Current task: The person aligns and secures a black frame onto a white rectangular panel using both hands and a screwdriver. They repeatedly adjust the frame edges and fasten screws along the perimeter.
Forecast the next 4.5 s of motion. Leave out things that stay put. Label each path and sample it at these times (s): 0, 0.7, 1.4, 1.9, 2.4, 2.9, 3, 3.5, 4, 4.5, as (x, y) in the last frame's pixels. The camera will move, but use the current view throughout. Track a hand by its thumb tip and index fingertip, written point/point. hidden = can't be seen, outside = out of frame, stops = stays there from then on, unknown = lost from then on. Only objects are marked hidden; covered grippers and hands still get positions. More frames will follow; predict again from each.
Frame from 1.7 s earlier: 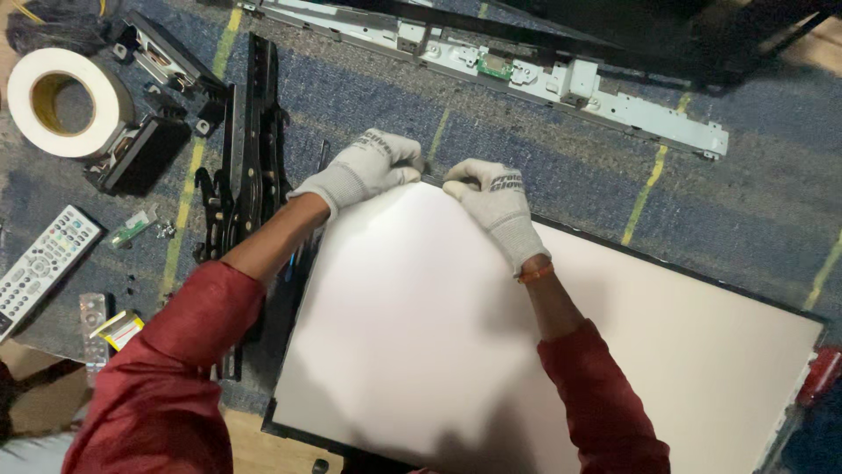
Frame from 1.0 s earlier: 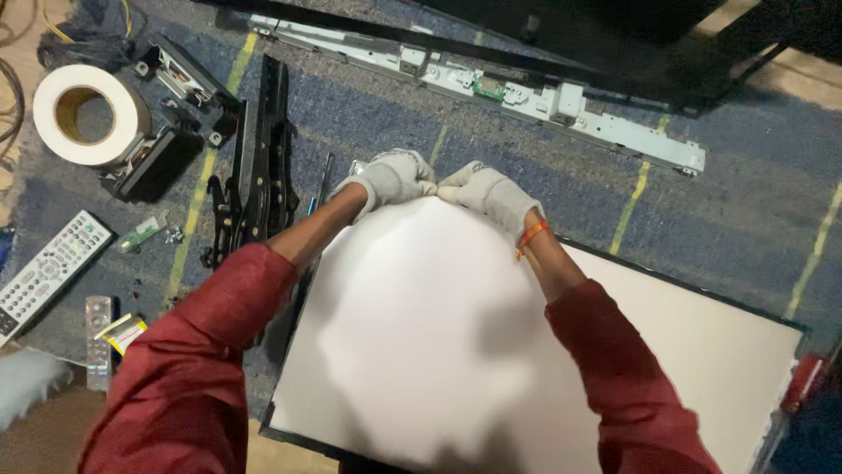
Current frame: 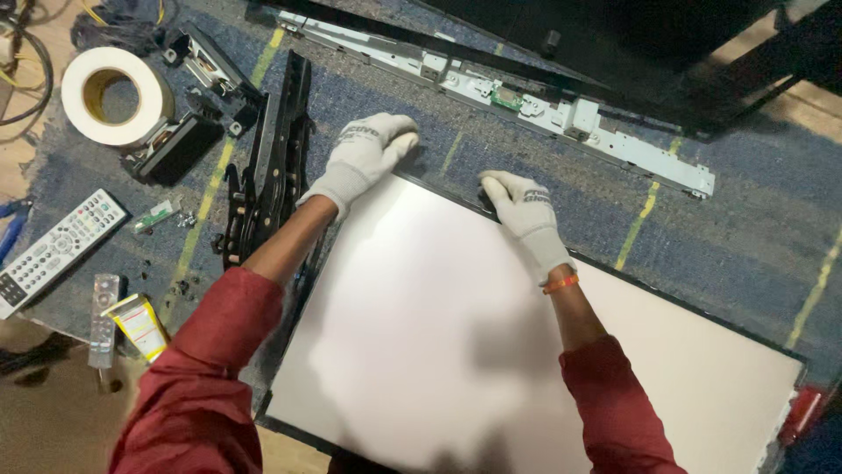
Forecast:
left hand: (411, 143)/(409, 134) (374, 164)/(372, 174) (317, 237)/(302, 237) (300, 260)/(303, 258) (297, 261)/(290, 253) (286, 303)/(282, 284) (282, 309)/(282, 289) (281, 382)/(282, 388) (339, 376)/(342, 373) (328, 372)/(332, 363)
right hand: (487, 182)/(483, 176) (474, 188)/(474, 173) (460, 314)/(454, 298) (490, 398)/(484, 377) (484, 421)/(480, 400) (379, 407)/(380, 391) (365, 428)/(371, 417) (370, 408)/(363, 391) (429, 420)/(422, 403) (505, 459)/(492, 441)

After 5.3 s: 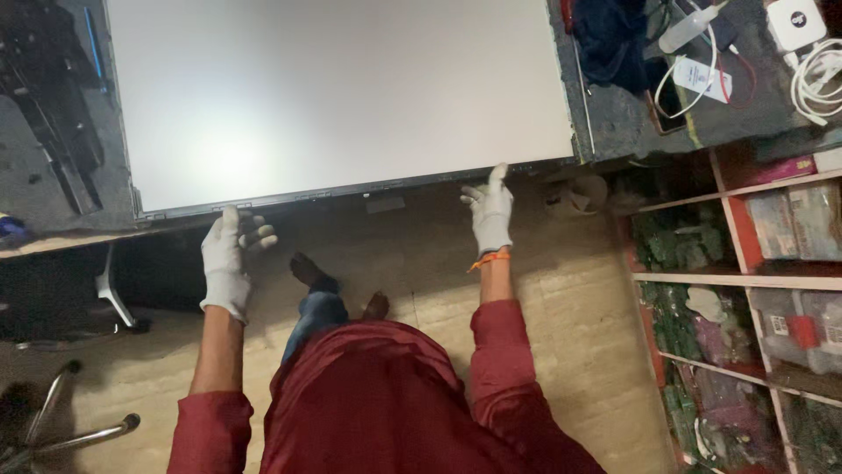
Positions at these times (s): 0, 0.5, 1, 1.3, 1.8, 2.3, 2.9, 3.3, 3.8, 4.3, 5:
thin black frame strip: (113, 99) (113, 99) (113, 99) (113, 99) (113, 99) (113, 99) (113, 99) (124, 96) (156, 105) (77, 117) (94, 51)
left hand: (228, 207)/(246, 216) (202, 198)/(220, 207) (206, 185)/(227, 199) (217, 185)/(232, 196) (158, 190)/(188, 194) (144, 189)/(167, 191) (142, 194)/(142, 203) (193, 169)/(186, 161) (205, 168)/(191, 168) (122, 195)/(109, 195) (182, 177)/(183, 179)
right hand: (502, 154)/(487, 166) (579, 146)/(559, 156) (585, 133)/(564, 158) (576, 131)/(550, 152) (533, 153)/(511, 161) (425, 207)/(413, 214) (207, 130)/(209, 129) (153, 93)/(150, 87) (150, 115)/(140, 114) (181, 155)/(169, 150) (173, 120)/(136, 127)

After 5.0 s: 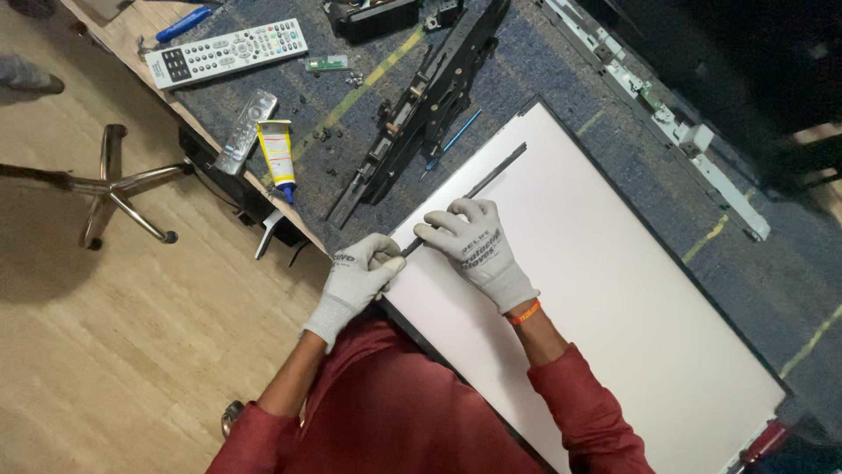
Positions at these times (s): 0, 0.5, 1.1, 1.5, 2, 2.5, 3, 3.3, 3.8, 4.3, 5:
thin black frame strip: (463, 200) (462, 192) (456, 188) (458, 188) (469, 193) (477, 194) (482, 206) (488, 210) (475, 200) (470, 203) (460, 185)
left hand: (401, 263)/(398, 255) (324, 253)/(331, 252) (368, 269)/(370, 259) (373, 268)/(376, 256) (374, 266)/(375, 258) (380, 261)/(373, 255) (377, 268)/(372, 257) (376, 265)/(373, 255) (379, 267)/(375, 257) (383, 266)/(377, 261) (379, 264)/(375, 253)
right hand: (442, 242)/(420, 230) (458, 200)/(448, 193) (456, 198)/(447, 189) (458, 196)/(446, 192) (473, 204)/(456, 196) (474, 207)/(458, 201) (466, 220)/(459, 211) (465, 227)/(462, 218) (454, 219)/(451, 210) (451, 226)/(445, 213) (431, 224)/(430, 210)

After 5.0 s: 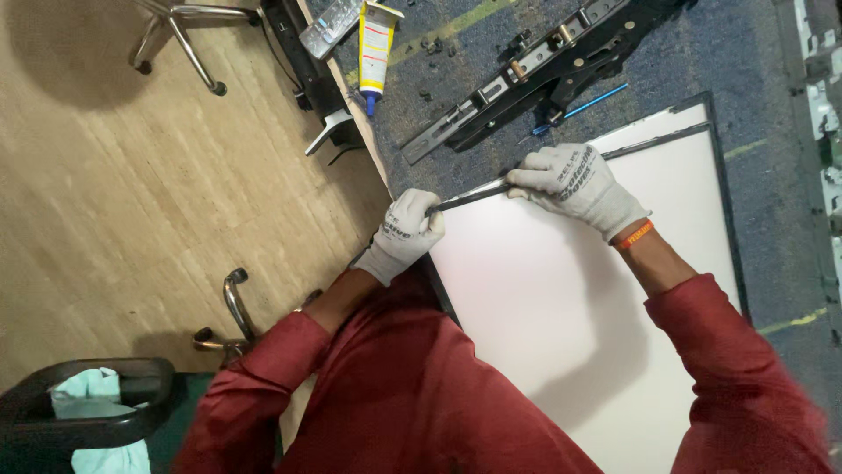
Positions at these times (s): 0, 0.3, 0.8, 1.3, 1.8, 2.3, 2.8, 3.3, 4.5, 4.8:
thin black frame strip: (566, 169) (565, 172) (558, 157) (538, 143) (546, 132) (545, 125) (547, 133) (562, 126) (562, 123) (551, 126)
left hand: (433, 213)/(434, 201) (437, 214)/(437, 204) (447, 206)/(446, 200) (454, 181)/(452, 177) (459, 170)/(452, 162) (482, 160)/(474, 152) (473, 163)/(464, 157) (469, 161)/(460, 158) (463, 177)/(464, 157) (485, 166)/(480, 154)
right hand: (509, 196)/(514, 179) (508, 197)/(510, 181) (513, 191)/(513, 174) (505, 157)/(508, 133) (508, 151)/(509, 123) (484, 160)/(469, 128) (432, 190)/(424, 132) (456, 178)/(458, 136) (463, 196)/(458, 166) (503, 210)/(504, 186)

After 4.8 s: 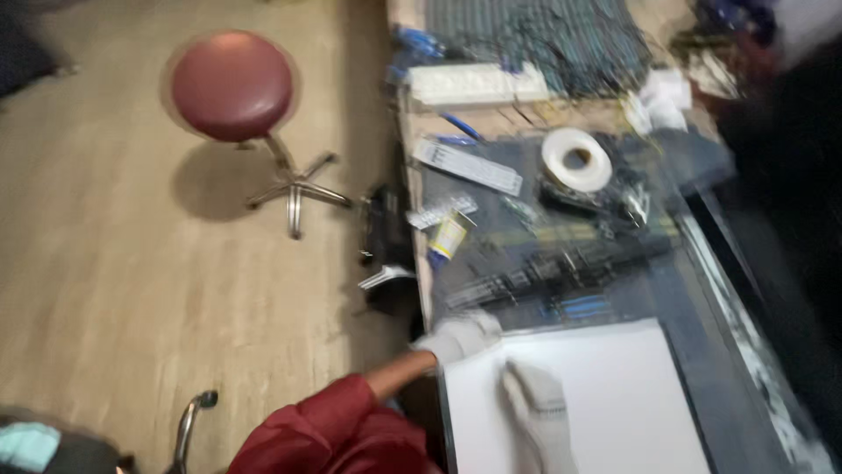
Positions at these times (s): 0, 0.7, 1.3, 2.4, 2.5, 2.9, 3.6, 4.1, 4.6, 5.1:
thin black frame strip: (553, 329) (522, 363) (524, 363) (543, 348) (540, 350) (544, 350) (546, 349) (543, 350) (540, 352) (550, 350)
left hand: (498, 344)/(495, 336) (600, 353)/(603, 331) (604, 339)/(597, 334) (629, 323)/(631, 326) (628, 331)/(623, 337) (640, 335)/(631, 339) (645, 336)/(636, 335) (649, 346)/(631, 331) (646, 351)/(622, 337) (635, 334)/(627, 338)
right hand: (509, 381)/(512, 361) (641, 348)/(647, 332) (624, 339)/(620, 329) (653, 356)/(663, 345) (653, 356)/(663, 346) (651, 356)/(664, 347) (649, 354)/(664, 346) (647, 353)/(661, 343) (651, 350)/(662, 341) (654, 348)/(664, 340)

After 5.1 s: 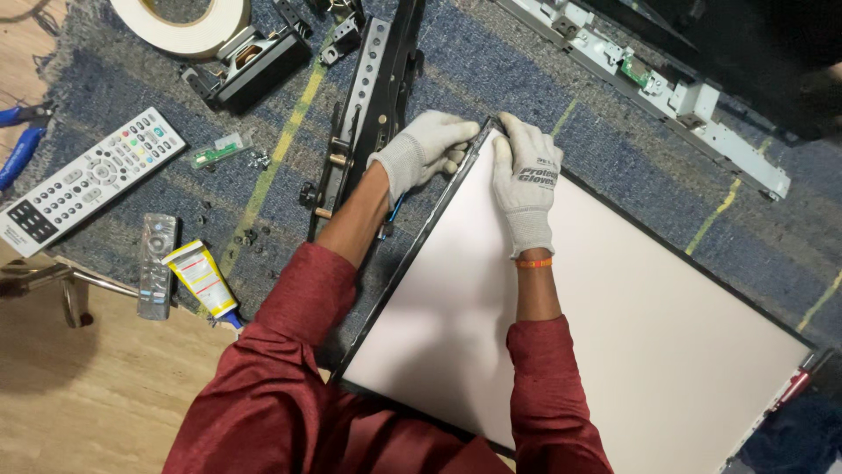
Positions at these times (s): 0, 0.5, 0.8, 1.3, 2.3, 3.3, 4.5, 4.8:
thin black frame strip: (420, 241) (416, 243) (413, 247) (413, 241) (408, 254) (401, 259) hidden hidden
dark blue cloth: (803, 435) (803, 435) (803, 435) (803, 435) (803, 435) (803, 435) (803, 435) (822, 452)
left hand: (475, 127)/(472, 139) (465, 123)/(473, 125) (482, 131)/(478, 120) (494, 130)/(471, 122) (486, 139)/(473, 136) (447, 200)/(443, 183) (530, 397)/(523, 372) outside/(600, 451)
right hand: (501, 138)/(503, 116) (501, 144)/(506, 117) (496, 146)/(505, 119) (500, 139)/(502, 117) (459, 176)/(472, 172) (453, 170)/(473, 156) (723, 444)/(755, 449) (837, 449)/outside

